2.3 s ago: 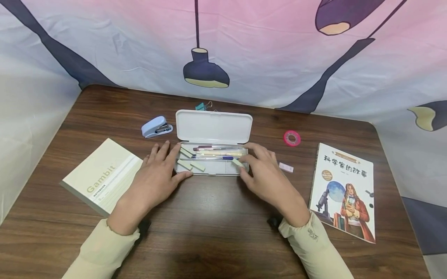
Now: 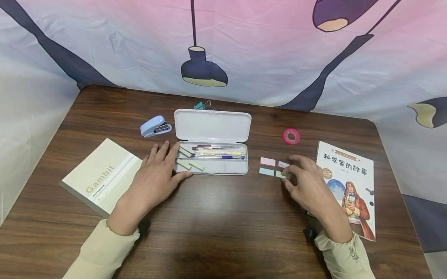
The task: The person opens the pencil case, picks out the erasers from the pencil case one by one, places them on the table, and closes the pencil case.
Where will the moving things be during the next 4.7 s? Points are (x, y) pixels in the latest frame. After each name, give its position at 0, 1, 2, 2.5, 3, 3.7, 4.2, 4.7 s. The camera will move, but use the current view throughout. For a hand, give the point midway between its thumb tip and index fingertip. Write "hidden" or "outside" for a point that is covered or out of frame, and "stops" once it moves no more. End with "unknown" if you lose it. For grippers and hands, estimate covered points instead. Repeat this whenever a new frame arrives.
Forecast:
pale green eraser: (196, 165) (196, 165) (196, 165) (196, 165) (196, 165) (196, 164) (199, 164) (209, 166)
right hand: (280, 180) (246, 172) (202, 166) (194, 167) (193, 166) (191, 167) (195, 166) (205, 168)

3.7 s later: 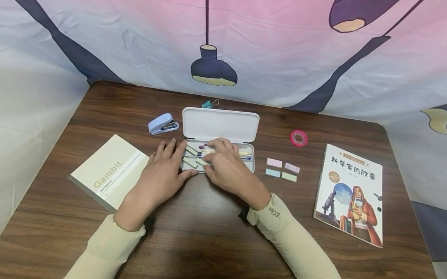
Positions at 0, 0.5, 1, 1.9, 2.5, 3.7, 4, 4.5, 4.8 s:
pale green eraser: (203, 163) (206, 163) (215, 165) (254, 171) (269, 178) (272, 181) stops
right hand: (198, 165) (202, 165) (212, 167) (251, 173) (266, 180) (268, 183) (268, 185) stops

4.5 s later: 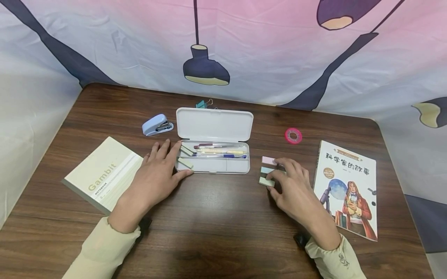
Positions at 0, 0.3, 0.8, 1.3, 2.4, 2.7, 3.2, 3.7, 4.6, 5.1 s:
right hand: (264, 186) (264, 186) (262, 185) (241, 174) (198, 164) (190, 164) (185, 164) stops

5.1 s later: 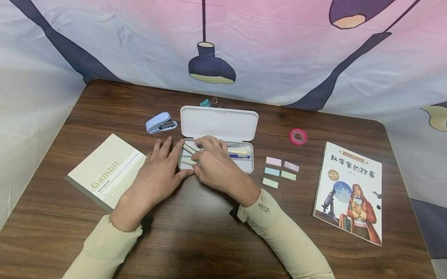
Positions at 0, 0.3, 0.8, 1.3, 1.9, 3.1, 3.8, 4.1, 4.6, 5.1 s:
pale green eraser: (189, 160) (189, 161) (193, 162) (206, 165) (236, 170) (289, 181) (287, 185) stops
right hand: (186, 164) (186, 165) (191, 164) (204, 168) (235, 173) (288, 187) (287, 191) stops

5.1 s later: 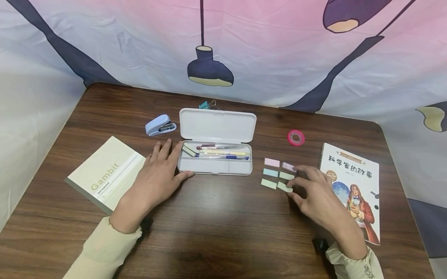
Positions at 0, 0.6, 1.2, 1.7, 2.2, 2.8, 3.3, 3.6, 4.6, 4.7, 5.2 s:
pale grey-green eraser: (191, 147) (191, 147) (191, 147) (191, 147) (191, 147) (191, 147) (190, 147) (190, 147) (190, 149) (192, 151) (206, 161)
right hand: (284, 192) (277, 186) (236, 164) (206, 156) (193, 151) (190, 150) (190, 151) (190, 152) (191, 153) (193, 155) (207, 166)

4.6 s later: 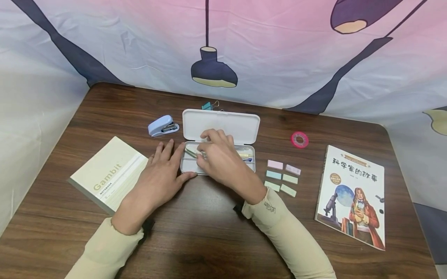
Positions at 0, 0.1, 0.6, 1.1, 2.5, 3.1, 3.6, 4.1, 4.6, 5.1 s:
pale grey-green eraser: (193, 150) (194, 152) (209, 163) (222, 181) (270, 196) (268, 200) (268, 201) (268, 201) hidden hidden
right hand: (194, 155) (196, 156) (209, 168) (223, 185) (270, 201) (268, 206) (268, 207) (260, 203) (246, 188) (224, 170)

